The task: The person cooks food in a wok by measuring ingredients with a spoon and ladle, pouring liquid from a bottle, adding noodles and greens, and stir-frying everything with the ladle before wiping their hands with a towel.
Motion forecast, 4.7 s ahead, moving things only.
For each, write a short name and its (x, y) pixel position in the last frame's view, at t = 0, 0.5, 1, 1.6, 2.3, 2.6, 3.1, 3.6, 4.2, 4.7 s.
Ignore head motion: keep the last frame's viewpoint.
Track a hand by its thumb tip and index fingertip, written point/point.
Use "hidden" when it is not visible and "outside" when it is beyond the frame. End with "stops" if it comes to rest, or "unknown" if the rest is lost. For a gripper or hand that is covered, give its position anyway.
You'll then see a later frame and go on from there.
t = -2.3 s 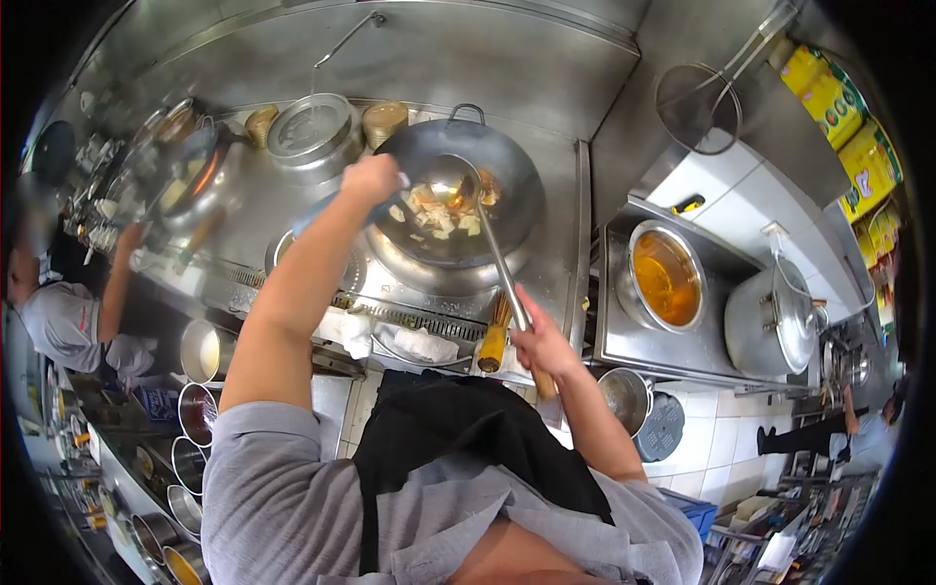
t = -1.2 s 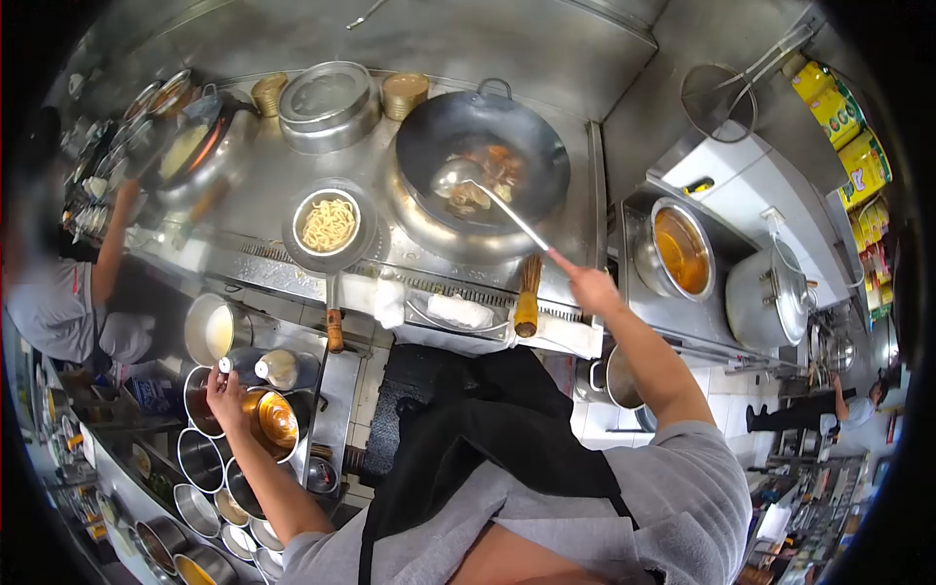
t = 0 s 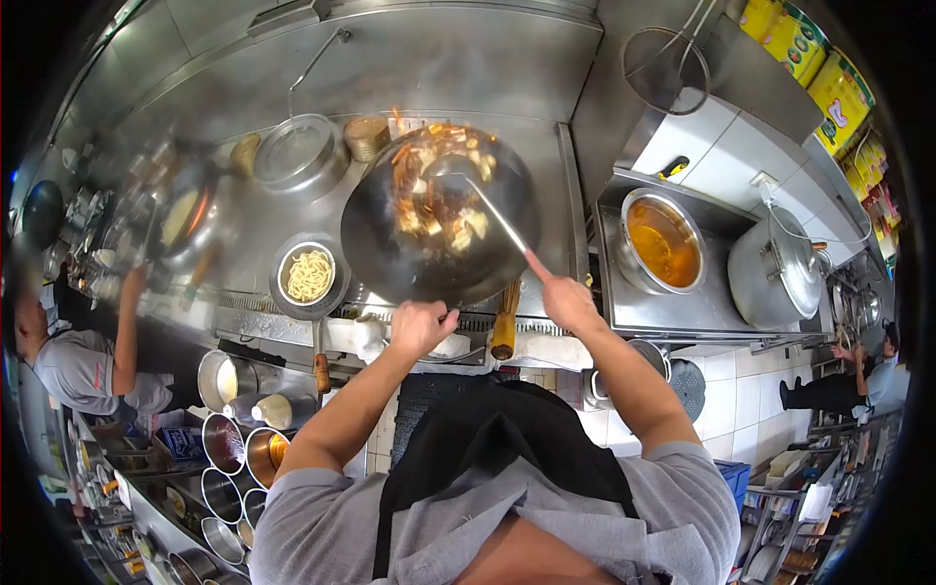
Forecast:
black wok: (440, 216) (440, 193) stops
long steel ladle with wooden grip: (497, 216) (481, 227) (478, 225) (487, 245) (502, 233) (520, 235) (496, 212) (519, 204) (511, 198) (485, 235)
small steel bowl: (307, 273) (307, 273) (307, 273) (307, 273) (303, 272) (305, 271) (368, 118) (405, 87) (360, 215) (282, 502)
bunch of thick pale noodles: (307, 275) (307, 275) (307, 275) (307, 275) (309, 275) (308, 277) (365, 135) (442, 203) stops
left hand: (454, 308)/(436, 313) (446, 257)/(434, 260) (443, 258)/(433, 260) (327, 357)/(307, 349) (307, 297)/(306, 295) (297, 286)/(295, 282) (337, 124)/(336, 114) (371, 93)/(370, 88) (342, 245)/(339, 241) (291, 518)/(292, 515)
right hand: (555, 296)/(533, 252) (484, 275)/(496, 239) (477, 269)/(489, 234) (503, 266)/(500, 244) (529, 305)/(532, 262) (559, 322)/(558, 281) (524, 275)/(519, 240) (547, 272)/(543, 231) (538, 265)/(533, 223) (513, 270)/(486, 237)

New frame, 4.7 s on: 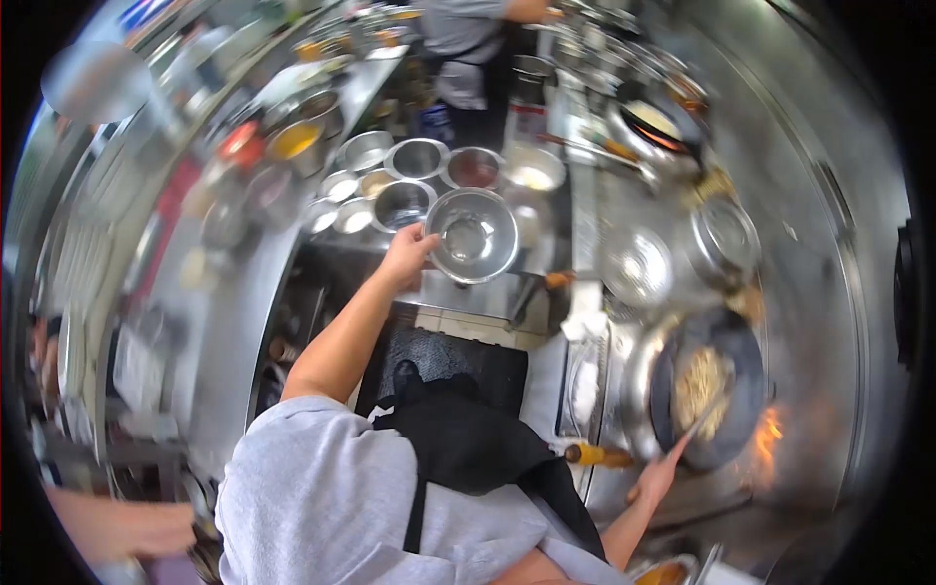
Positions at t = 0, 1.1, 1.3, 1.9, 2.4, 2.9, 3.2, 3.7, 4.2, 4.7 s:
black wok: (708, 388) (708, 388) (708, 388) (708, 388) (708, 388) (711, 389) (684, 387) (707, 382) (714, 385) (719, 378)
long steel ladle with wooden grip: (690, 434) hidden hidden (657, 453) (690, 462) (685, 441) (699, 431) (693, 414) (678, 431) (683, 449)
small steel bowl: (471, 234) (144, 320) (143, 314) hidden hidden hidden hidden hidden hidden hidden
bunch of thick pale noodles: (701, 390) (701, 390) (701, 390) (701, 390) (701, 390) (711, 392) (719, 380) (726, 383) (717, 385) (720, 365)
left hand: (439, 236)/(440, 237) (153, 323)/(152, 323) (171, 294)/(169, 289) (375, 275)/(382, 277) (622, 389)/(625, 393) (668, 400)/(662, 392) (622, 393)/(618, 379) (628, 392)/(629, 382) (664, 396)/(661, 386) (673, 391)/(671, 380)
right hand: (659, 462)/(689, 435) (365, 315)/(363, 283) (378, 323)/(378, 291) (631, 480)/(656, 480) (645, 491)/(680, 480) (623, 496)/(660, 481) (624, 491)/(667, 474) (617, 473)/(654, 458) (618, 494)/(653, 478) (608, 514)/(652, 502)

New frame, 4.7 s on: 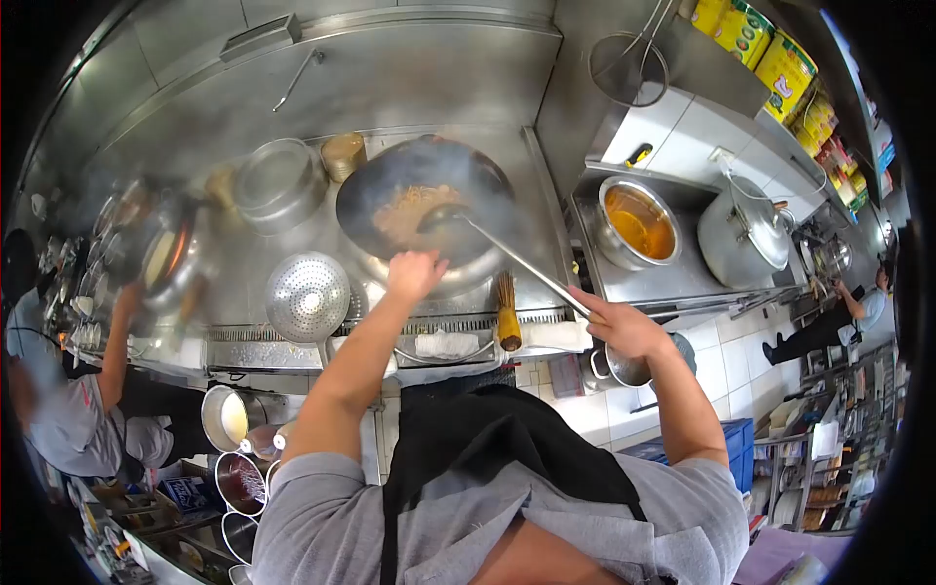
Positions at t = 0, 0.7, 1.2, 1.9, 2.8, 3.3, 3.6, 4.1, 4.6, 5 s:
black wok: (426, 202) (432, 199) (432, 199) (432, 199) (436, 201) (438, 204) (439, 229) (436, 209) (432, 206) (431, 202)
long steel ladle with wooden grip: (515, 257) (491, 208) (489, 193) (453, 234) (489, 240) (533, 270) (522, 228) (511, 264) (504, 249) (527, 256)
bunch of thick pale noodles: (418, 212) (432, 203) (432, 203) (434, 212) (435, 201) (431, 220) (425, 196) (429, 216) (423, 215) (430, 204)
left hand: (445, 264)/(432, 266) (397, 354)/(391, 339) (342, 378)/(342, 369) (423, 331)/(427, 323) (453, 274)/(443, 276) (462, 269)/(446, 276) (463, 325)/(448, 326) (456, 262)/(443, 271) (463, 264)/(445, 269) (454, 256)/(443, 261)
right hand: (588, 326)/(572, 282) (510, 267)/(509, 233) (495, 258)/(504, 220) (526, 279)/(498, 251) (556, 302)/(530, 265) (618, 333)/(595, 294) (587, 307)/(570, 268) (585, 312)/(561, 275) (572, 315)/(553, 274) (604, 312)/(574, 275)

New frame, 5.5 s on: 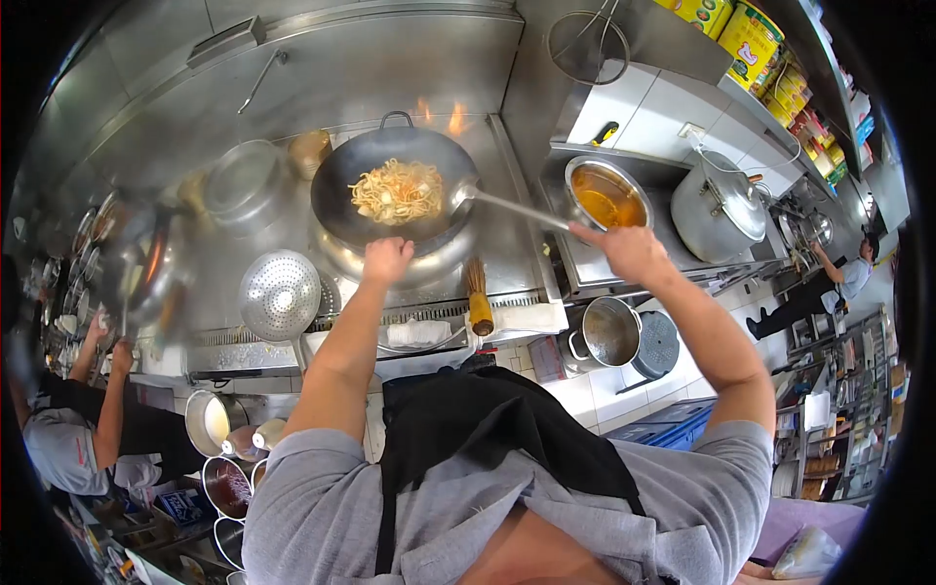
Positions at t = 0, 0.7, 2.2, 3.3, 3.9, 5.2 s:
black wok: (395, 192) (393, 193) (396, 194) (374, 182) stops
long steel ladle with wooden grip: (524, 211) (488, 190) (474, 198) hidden hidden hidden
left hand: (411, 244)/(401, 254) (403, 278)/(401, 243) (406, 281)/(404, 243) outside unknown
right hand: (609, 252)/(569, 225) (572, 203)/(534, 190) (517, 262)/(507, 226) outside unknown

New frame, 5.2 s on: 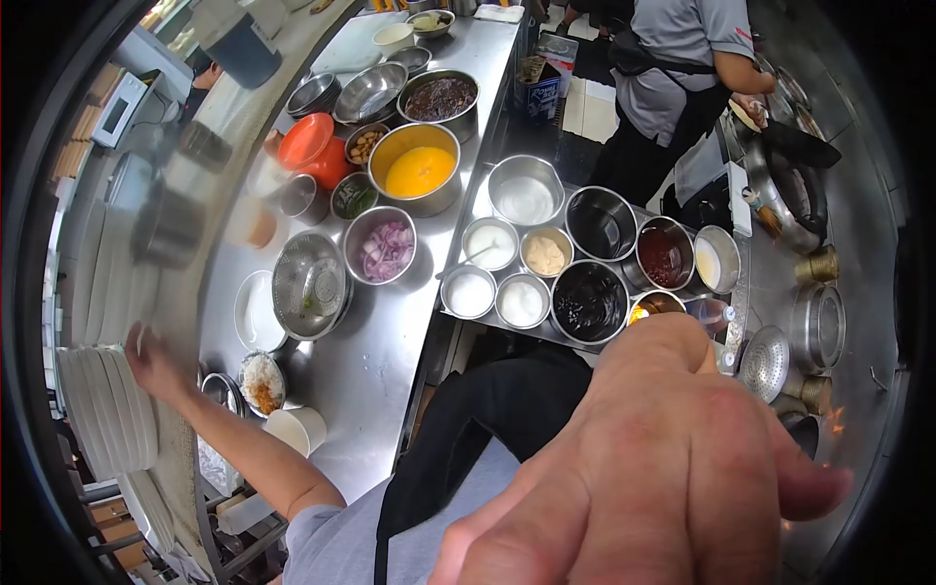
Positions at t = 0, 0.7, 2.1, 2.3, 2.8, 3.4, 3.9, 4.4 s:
left hand: (145, 331)/(136, 323) (145, 334)/(136, 326) (147, 332)/(137, 321) (148, 335)/(138, 323) (335, 199)/(332, 193) (365, 192)/(364, 185) (354, 180)/(355, 171) (493, 242)/(505, 222)
right hand: (809, 532)/outside (871, 386)/(838, 515) (866, 355)/(834, 475) (813, 285)/(761, 365) (548, 360)/(533, 342) (491, 418)/(483, 395) (614, 497)/(619, 491) (564, 537)/(568, 530)

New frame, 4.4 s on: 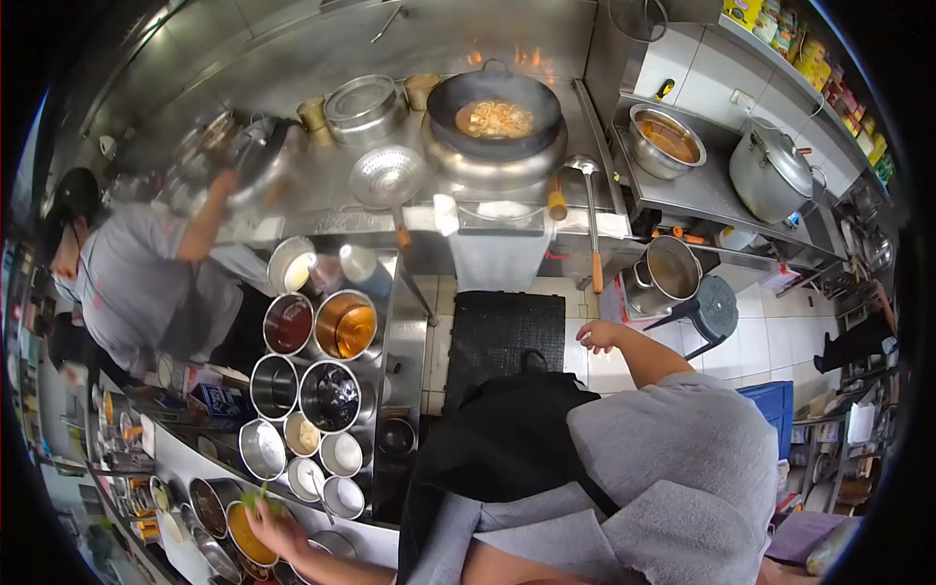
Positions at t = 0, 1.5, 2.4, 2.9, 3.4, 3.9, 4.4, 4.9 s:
long steel ladle with wooden grip: (591, 219) (591, 219) (592, 217) (528, 94) (397, 89) (370, 104) (384, 106) (472, 163)
perforated steel skimmer with wooden handle: (386, 177) (386, 177) (386, 177) (386, 177) (397, 180) (406, 180) stops
handful of chopped greens: (263, 506) (499, 123) stops
left hand: (260, 500)/(249, 490) (508, 189)/(509, 186) (689, 102)/(687, 96) (431, 223)/(420, 213) (420, 234)/(405, 236) (365, 156)/(352, 159) (368, 175)/(365, 178) (369, 161)/(374, 165)
right hand: (583, 346)/(579, 342) (608, 299)/(603, 296) (604, 248)/(595, 258) (541, 139)/(539, 130) (398, 114)/(401, 100) (371, 100)/(374, 99) (419, 114)/(406, 95) (541, 195)/(530, 177)

